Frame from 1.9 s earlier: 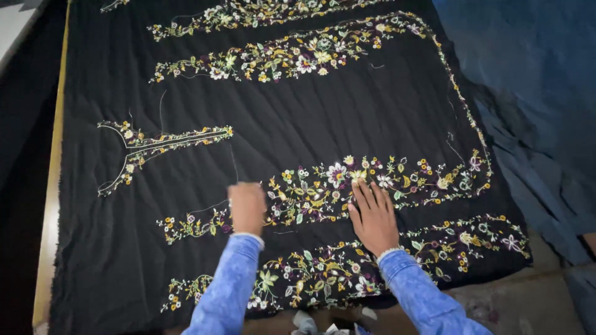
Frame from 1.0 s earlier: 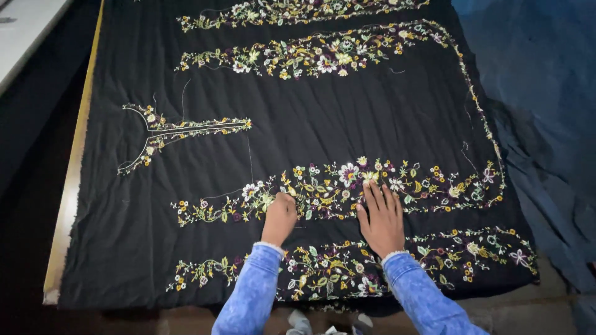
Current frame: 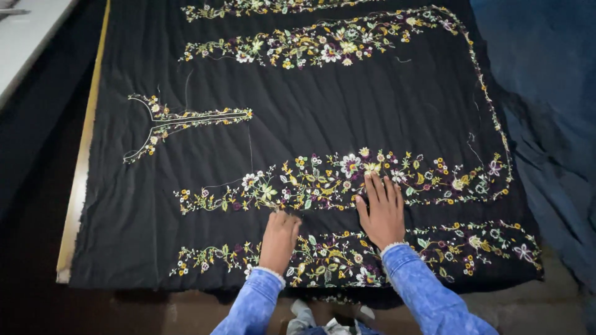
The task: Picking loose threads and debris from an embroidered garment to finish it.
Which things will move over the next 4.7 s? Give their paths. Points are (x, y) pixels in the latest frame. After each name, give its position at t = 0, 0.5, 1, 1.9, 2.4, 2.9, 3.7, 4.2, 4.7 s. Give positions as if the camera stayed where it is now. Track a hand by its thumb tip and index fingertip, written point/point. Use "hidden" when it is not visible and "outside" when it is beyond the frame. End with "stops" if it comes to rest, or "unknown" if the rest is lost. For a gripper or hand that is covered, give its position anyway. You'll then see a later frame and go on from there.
left hand: (299, 224)/(297, 221) (311, 213)/(307, 209) (191, 212)/(192, 211) outside (89, 234)/(94, 232) (105, 216)/(102, 213) (57, 215)/(61, 211) (37, 233)/(38, 222) (223, 210)/(225, 203)
right hand: (357, 198)/(367, 176) (358, 198)/(367, 177) (320, 202)/(329, 184) (297, 205)/(308, 189) (297, 204)/(311, 189) (296, 205)/(308, 188) (299, 201)/(311, 187) (294, 202)/(305, 186) (298, 206)/(306, 188)

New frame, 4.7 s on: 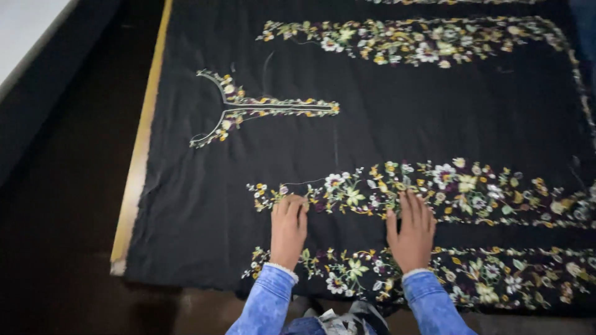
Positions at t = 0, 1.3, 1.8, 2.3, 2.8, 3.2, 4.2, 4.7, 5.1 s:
long white thread strand: (336, 144) (336, 144) (336, 144) (336, 144) (336, 144) (336, 144) (333, 140) (313, 112) (296, 90)
left hand: (306, 209)/(308, 203) (285, 192)/(286, 192) (253, 182)/(253, 189) (338, 197)/(324, 190) (327, 188)/(330, 192) (331, 175)/(334, 178) (332, 177)/(343, 174) (323, 167)/(327, 175) (305, 108)/(314, 114)
right hand: (390, 213)/(402, 195) (341, 194)/(330, 175) (342, 193)/(332, 175) (348, 194)/(343, 175) (351, 195)/(345, 175) (361, 197)/(352, 174) (359, 199)/(348, 177) (356, 199)/(345, 175) (356, 178)/(347, 159)

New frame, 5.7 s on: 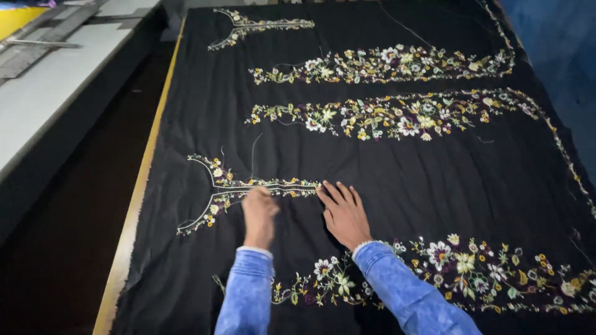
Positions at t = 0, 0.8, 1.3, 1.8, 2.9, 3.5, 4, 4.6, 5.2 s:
left hand: (257, 190)/(269, 194) (274, 217)/(283, 218) (335, 279)/(343, 267) (332, 281)/(329, 277) (351, 271)/(346, 262) (349, 268)/(352, 271) (312, 269)/(311, 273) (334, 273)/(335, 271) (320, 262)/(314, 265)
right hand: (329, 210)/(318, 191) (295, 210)/(280, 200) (376, 270)/(365, 245) (377, 282)/(367, 257) stops

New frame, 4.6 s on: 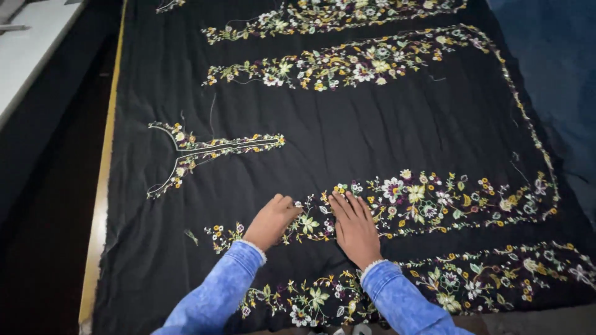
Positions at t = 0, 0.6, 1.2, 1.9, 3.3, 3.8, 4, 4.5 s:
left hand: (298, 216)/(300, 214) (287, 208)/(282, 212) (309, 235)/(310, 230) (312, 235)/(314, 235) (324, 251)/(322, 256) (355, 236)/(353, 233) (355, 243)/(355, 246) (335, 237)/(338, 239)
right hand: (338, 219)/(329, 196) (338, 219)/(328, 196) (340, 220)/(330, 197) (340, 220)/(331, 198) (365, 227)/(354, 207) (378, 227)/(367, 210) stops

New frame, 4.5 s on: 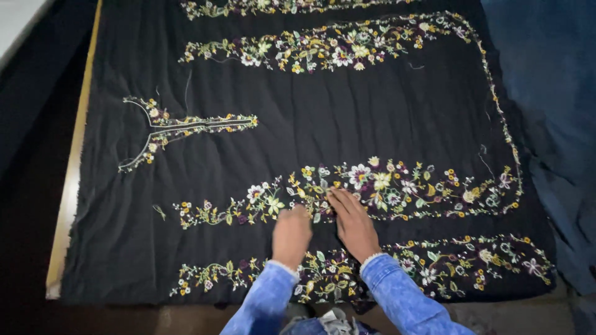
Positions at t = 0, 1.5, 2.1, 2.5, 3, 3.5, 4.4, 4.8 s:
left hand: (301, 219)/(303, 221) (310, 232)/(312, 234) (309, 191)/(313, 195) (314, 189)/(313, 191) (321, 194)/(321, 195) (322, 192)/(321, 197) stops

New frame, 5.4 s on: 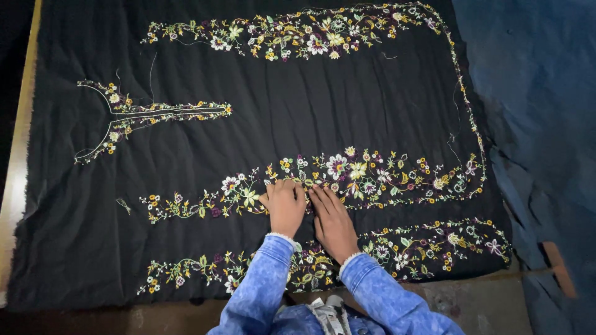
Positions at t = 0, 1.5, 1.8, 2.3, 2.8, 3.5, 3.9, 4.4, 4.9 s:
left hand: (297, 186)/(295, 192) (291, 182)/(285, 180) (279, 188)/(281, 187) (286, 181)/(281, 180) (285, 188)/(284, 190) (310, 196)/(308, 192) (320, 185)/(322, 186) (337, 181)/(334, 186) (345, 178)/(340, 184)
right hand: (318, 214)/(308, 192) (320, 215)/(309, 193) (321, 215)/(311, 193) (320, 216)/(310, 193) (319, 215)/(309, 192) (362, 195)/(358, 178) stops

